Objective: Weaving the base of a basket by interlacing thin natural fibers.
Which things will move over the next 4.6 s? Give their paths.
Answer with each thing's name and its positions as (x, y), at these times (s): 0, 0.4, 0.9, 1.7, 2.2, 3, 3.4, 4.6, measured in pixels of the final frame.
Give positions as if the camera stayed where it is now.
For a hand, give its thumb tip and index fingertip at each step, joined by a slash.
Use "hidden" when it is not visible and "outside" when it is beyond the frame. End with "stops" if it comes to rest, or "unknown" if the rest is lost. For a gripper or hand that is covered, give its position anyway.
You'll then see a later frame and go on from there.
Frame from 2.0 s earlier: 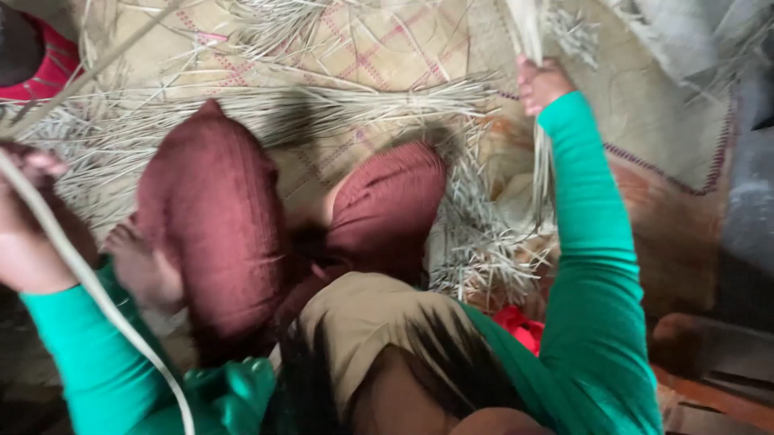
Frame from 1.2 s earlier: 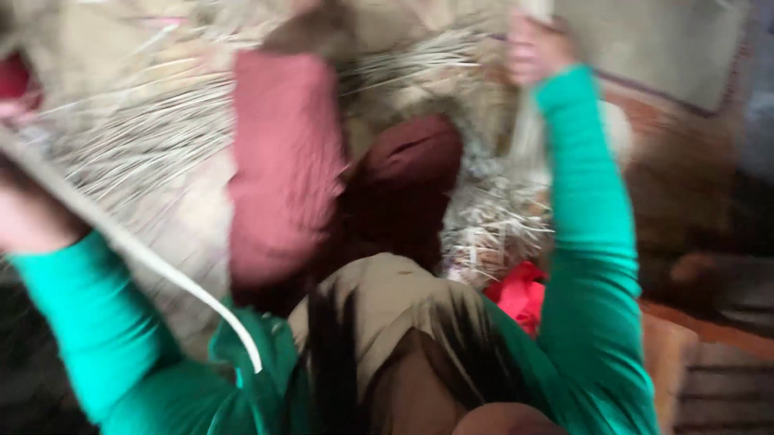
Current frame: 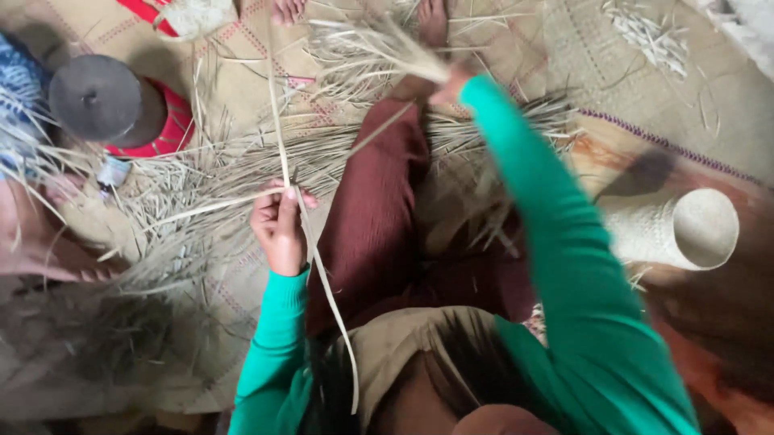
bundle of pale straw fibers: (435, 73) (542, 164) (535, 151) (554, 134) (516, 142) (458, 155) (441, 164) (473, 173)
interlaced fiber strips of the basket base: (288, 187) (320, 188) (322, 185) (273, 173) (289, 175) (336, 182) (383, 208) (396, 230)
left hand: (292, 192)/(290, 186) (322, 192)/(320, 184) (324, 190)/(323, 181) (274, 177)/(277, 168) (282, 166)/(286, 158) (342, 188)/(337, 179) (382, 213)/(383, 202) (396, 237)/(397, 230)
right hand: (440, 96)/(450, 77) (574, 209)/(580, 197) (568, 223)/(564, 202) (484, 103)/(499, 98) (461, 145)/(468, 139) (462, 164)/(473, 151) (442, 196)/(451, 156) (492, 194)/(499, 188)

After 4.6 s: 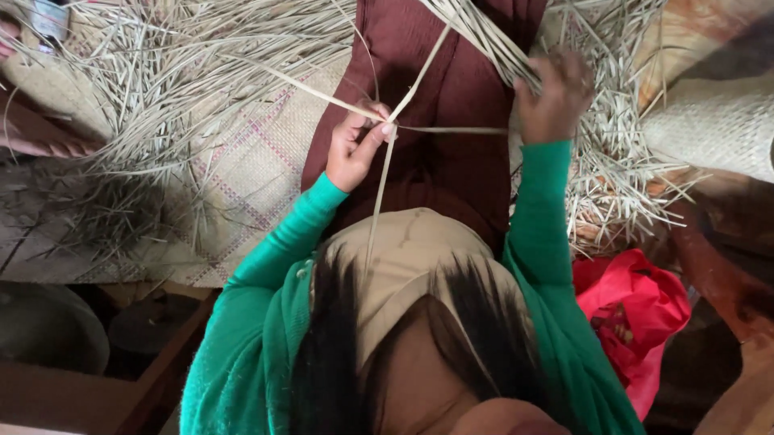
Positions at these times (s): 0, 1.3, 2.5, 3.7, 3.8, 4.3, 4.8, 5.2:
bundle of pale straw fibers: (498, 46) (427, 55) stops
interlaced fiber strips of the basket base: (388, 121) (413, 85) (406, 98) (424, 128) (425, 132) (417, 144) (409, 104) (406, 98)
single pale fiber strip: hidden (492, 49) (464, 69) (441, 81) (421, 87) (440, 88) (440, 62) (440, 72)
left hand: (388, 131)/(389, 122) (412, 94)/(410, 76) (404, 106)/(408, 96) (424, 133)/(427, 127) (425, 137)/(428, 133) (414, 145)/(416, 137) (404, 110)/(412, 105) (403, 103)/(411, 94)
right hand: (517, 79)/(529, 71) (501, 55)/(495, 33) (470, 100)/(467, 115) (446, 94)/(443, 101) (438, 94)/(434, 101) (433, 88)/(429, 72) (447, 64)/(427, 66) (429, 107)/(418, 93)

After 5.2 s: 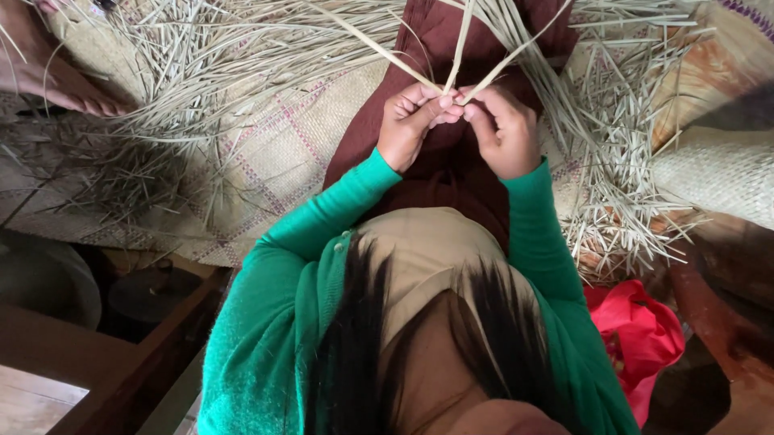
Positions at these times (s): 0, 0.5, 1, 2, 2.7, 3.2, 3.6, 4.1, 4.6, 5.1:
interlaced fiber strips of the basket base: (450, 97) (448, 103) (445, 96) (466, 101) (459, 109) (460, 109) (464, 102) (458, 104) (454, 100) (458, 107)
single pale fiber strip: (490, 75) (505, 76) (480, 65) (522, 129) (517, 90) hidden hidden hidden hidden hidden
left hand: (446, 101)/(453, 94) (444, 106)/(449, 99) (443, 101)/(447, 93) (453, 109)/(453, 98) (461, 111)/(455, 107) (459, 117)/(456, 110) (450, 112)/(458, 105) (443, 119)/(451, 114) (447, 110)/(454, 110) (451, 113)/(458, 118)
right hand: (473, 107)/(465, 92) (458, 117)/(460, 109) (483, 88)/(483, 90) (471, 107)/(469, 90) (468, 116)/(464, 94) (469, 109)/(466, 100) (471, 104)/(471, 97) (470, 102)/(468, 97) (464, 100)/(463, 92) (474, 108)/(472, 96)

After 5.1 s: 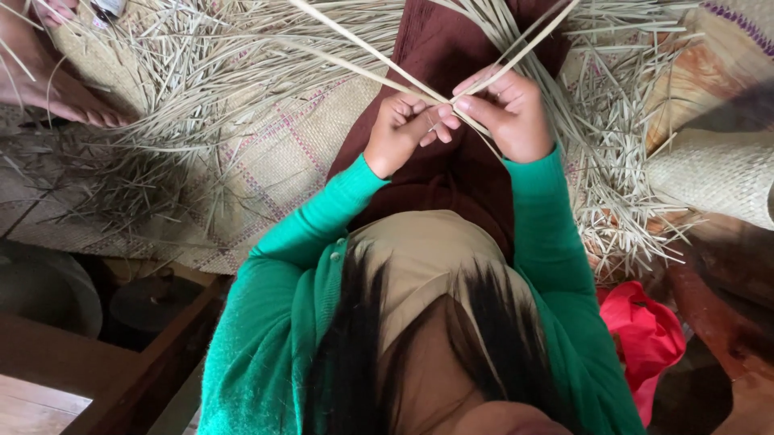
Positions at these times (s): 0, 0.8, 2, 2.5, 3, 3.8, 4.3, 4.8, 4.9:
bundle of pale straw fibers: (514, 46) (514, 46) (524, 26) (501, 46) stops
interlaced fiber strips of the basket base: (450, 104) (451, 114) (414, 97) (417, 91) (403, 84) (411, 67) (407, 66) (402, 60) (403, 59)
single pale fiber strip: hidden hidden hidden (565, 33) (501, 60) (425, 91) (416, 116) (428, 130) (428, 130)
left hand: (443, 110)/(450, 115) (444, 118)/(446, 119) (408, 102)/(406, 100) (411, 95)/(408, 96) (396, 90)/(395, 88) (403, 70)/(404, 62) (403, 71)/(399, 68) (395, 64)/(392, 61) (395, 63)/(391, 62)
right hand: (465, 105)/(463, 93) (457, 106)/(466, 95) (503, 50)/(507, 30) outside unknown

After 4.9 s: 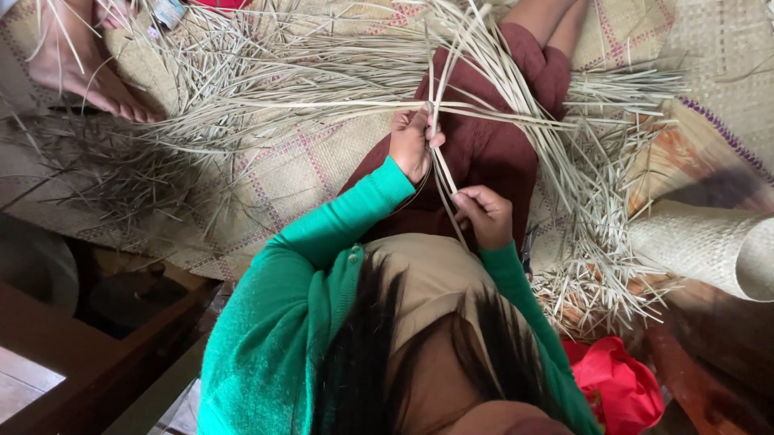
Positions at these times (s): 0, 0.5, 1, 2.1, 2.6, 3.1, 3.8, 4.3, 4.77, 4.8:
interlaced fiber strips of the basket base: (432, 106) (427, 98) (475, 133) (477, 146) (476, 150) (475, 145) (477, 154) stops
single pale fiber strip: (445, 169) (479, 152) (489, 101) hidden hidden hidden hidden hidden hidden hidden
left hand: (424, 108)/(421, 107) (422, 102)/(426, 99) (465, 138)/(473, 135) (471, 153)/(477, 154) (470, 156)/(474, 157) (466, 150)/(470, 151) (471, 160)/(475, 157) (472, 155)/(472, 149) (468, 155)/(473, 155) (468, 155)/(473, 156)
right hand: (457, 197)/(456, 196) (503, 190)/(498, 189) (521, 135)/(519, 130) (488, 146)/(484, 141) (485, 147)/(485, 144) (482, 153)/(482, 144) (485, 162)/(483, 153) (490, 160)/(486, 153) (479, 159)/(477, 151) (479, 160)/(476, 152)

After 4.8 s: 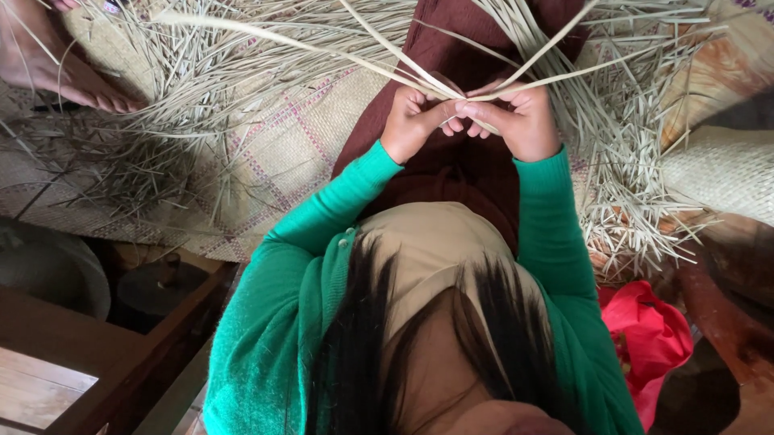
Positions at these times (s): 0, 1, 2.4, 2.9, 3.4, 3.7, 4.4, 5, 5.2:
interlaced fiber strips of the basket base: (464, 101) (473, 96) (492, 74) (475, 93) (481, 94) (486, 89) (447, 1) (460, 62) (462, 69)
left hand: (457, 106)/(463, 106) (456, 105)/(455, 89) (420, 87)/(414, 5) (462, 108)/(477, 101) (469, 101)/(474, 100) (480, 99)/(493, 88) (444, 15)/(446, 8) (456, 69)/(459, 67) (456, 77)/(458, 74)
right hand: (470, 109)/(467, 100) (481, 96)/(479, 95) (498, 77)/(488, 58) (486, 93)/(482, 88) (483, 96)/(496, 91) (496, 84)/(495, 68) (475, 70)/outside (503, 57)/(497, 11) (482, 34)/(484, 20)

